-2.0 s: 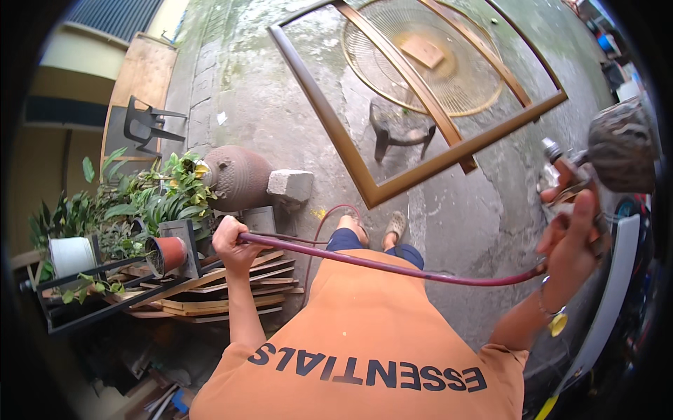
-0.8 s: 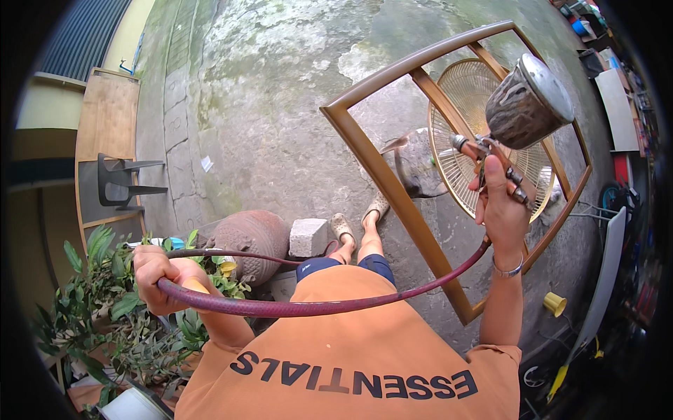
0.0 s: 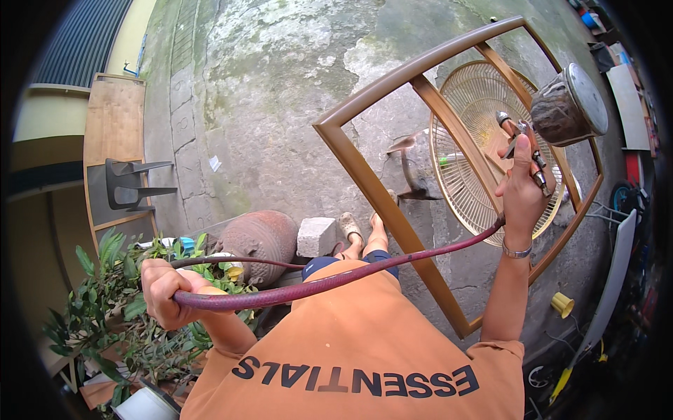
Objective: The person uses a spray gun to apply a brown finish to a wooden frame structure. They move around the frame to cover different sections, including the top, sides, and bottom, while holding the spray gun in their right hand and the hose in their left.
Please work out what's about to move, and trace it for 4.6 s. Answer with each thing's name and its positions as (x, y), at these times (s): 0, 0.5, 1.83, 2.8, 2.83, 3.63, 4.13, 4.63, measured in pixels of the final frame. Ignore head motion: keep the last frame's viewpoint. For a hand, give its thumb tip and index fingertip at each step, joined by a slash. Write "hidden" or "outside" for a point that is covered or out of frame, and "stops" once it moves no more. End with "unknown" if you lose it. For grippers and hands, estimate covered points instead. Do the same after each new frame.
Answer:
spray gun with metal cup: (538, 131) (473, 151) (585, 65) (581, 73) (582, 76) (540, 138) (461, 180) (550, 152)
red air hose: (342, 278) (340, 328) (477, 152) (458, 154) (456, 158) (350, 288) (305, 343) (321, 299)
left hand: (223, 312)/(178, 280) (205, 316)/(159, 284) (416, 222)/(437, 182) (381, 224)/(359, 195) (369, 223)/(339, 197) (199, 283)/(143, 258) (177, 320)/(136, 277) (194, 295)/(156, 286)
right hand: (517, 138)/(508, 128) (461, 175)/(448, 165) (573, 56)/(563, 55) (571, 64)/(560, 63) (570, 67)/(558, 67) (523, 148)/(509, 137) (439, 214)/(430, 199) (528, 161)/(518, 148)

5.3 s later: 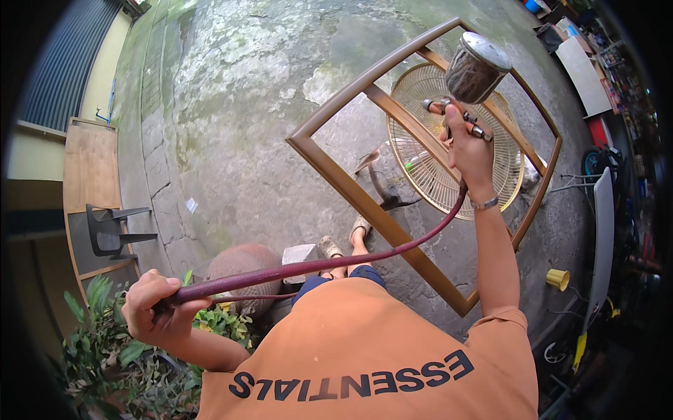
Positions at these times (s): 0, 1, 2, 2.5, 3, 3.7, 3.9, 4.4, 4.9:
spray gun with metal cup: (465, 97) (568, 69) (555, 387) (567, 364) (570, 358) (573, 352) (584, 324) (612, 257) (598, 246)
red air hose: (331, 262) (434, 199) (421, 375) (477, 381) (491, 378) (513, 379) (535, 358) (538, 308) (531, 309)
brown wooden frame: (433, 149) (433, 149) (446, 144) (446, 140) (447, 155) (445, 173) (445, 185) stops
round fan-grille turntable: (454, 141) (454, 141) (460, 143) (450, 140) (450, 148) (442, 162) stops
left hand: (215, 302)/(166, 283) (253, 268)/(261, 263) (386, 157)/(387, 154) (378, 173)/(384, 169) (407, 209)/(408, 200) (437, 241)/(431, 227) (490, 290)/(491, 290) (445, 309)/(437, 323) (439, 313)/(427, 329)
right hand: (448, 108)/(439, 105) (561, 66)/(545, 65) (545, 406)/(548, 380) (557, 381)/(552, 357) (561, 373)/(559, 350) (566, 365)/(559, 346) (579, 332)/(573, 317) (606, 260)/(602, 253) (592, 255)/(585, 247)

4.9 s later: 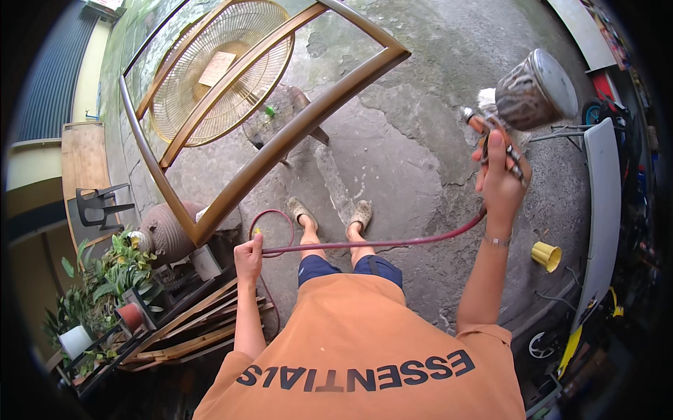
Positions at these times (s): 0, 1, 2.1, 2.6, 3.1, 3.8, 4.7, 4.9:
spray gun with metal cup: (510, 118) (375, 246) (267, 328) (225, 332) (248, 300) (418, 135) (463, 107) (393, 175)
red air hose: (379, 244) (275, 306) (223, 333) (209, 338) (216, 328) (282, 285) (300, 276) (266, 298)
left hand: (260, 234)/(254, 255) (202, 258)/(202, 276) (192, 272)/(191, 282) (182, 267)/(182, 278) (185, 268)/(184, 279) (216, 268)/(211, 280) (230, 264)/(223, 275) (215, 262)/(210, 274)
right hand: (493, 131)/(482, 126) (350, 272)/(353, 251) (252, 330)/(274, 308) (211, 345)/(227, 333) (230, 318)/(249, 316) (389, 155)/(396, 145) (437, 128)/(434, 129) (363, 197)/(375, 182)

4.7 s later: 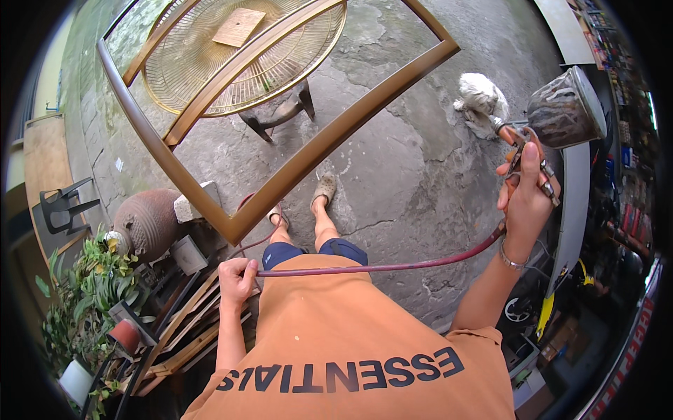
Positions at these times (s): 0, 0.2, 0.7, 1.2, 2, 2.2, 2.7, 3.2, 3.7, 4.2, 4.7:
spray gun with metal cup: (545, 131) (520, 180) (390, 313) (377, 292) (549, 61) (557, 57) (541, 46) (536, 58) (456, 153) (278, 316) (364, 261)
red air hose: (384, 267) (347, 297) (258, 339) (258, 342) (408, 233) (421, 213) (436, 226) (378, 270) (285, 337) (239, 355) (243, 349)
left hand: (255, 260)/(245, 275) (234, 261)/(228, 275) (195, 261)/(189, 274) (199, 269)/(189, 278) (288, 285)/(267, 285) (300, 274)/(278, 276) (313, 283)/(285, 280) (277, 296)/(250, 294) (233, 312)/(207, 304) (211, 315)/(188, 303) (206, 309)/(181, 299)
right hand: (529, 143)/(512, 137) (502, 196)/(487, 179) (346, 345)/(357, 318) (333, 326)/(350, 301) (535, 63)/(525, 67) (544, 57)/(536, 59) (526, 51)/(517, 57) (518, 65)/(503, 74) (424, 185)/(417, 170) (256, 349)/(272, 323) (316, 284)/(340, 258)

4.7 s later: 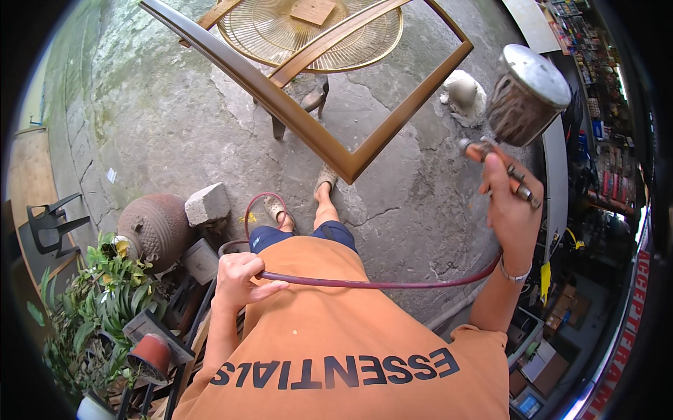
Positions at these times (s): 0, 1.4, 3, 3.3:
spray gun with metal cup: (510, 136) (537, 98) outside outside
red air hose: (384, 286) (460, 199) (137, 77) (161, 54)
left hand: (286, 283)/(254, 278) (335, 233)/(298, 244) (47, 161)/(46, 191) (53, 123)/(50, 131)
right hand: (485, 159)/(481, 153) (535, 98)/(522, 97) outside outside

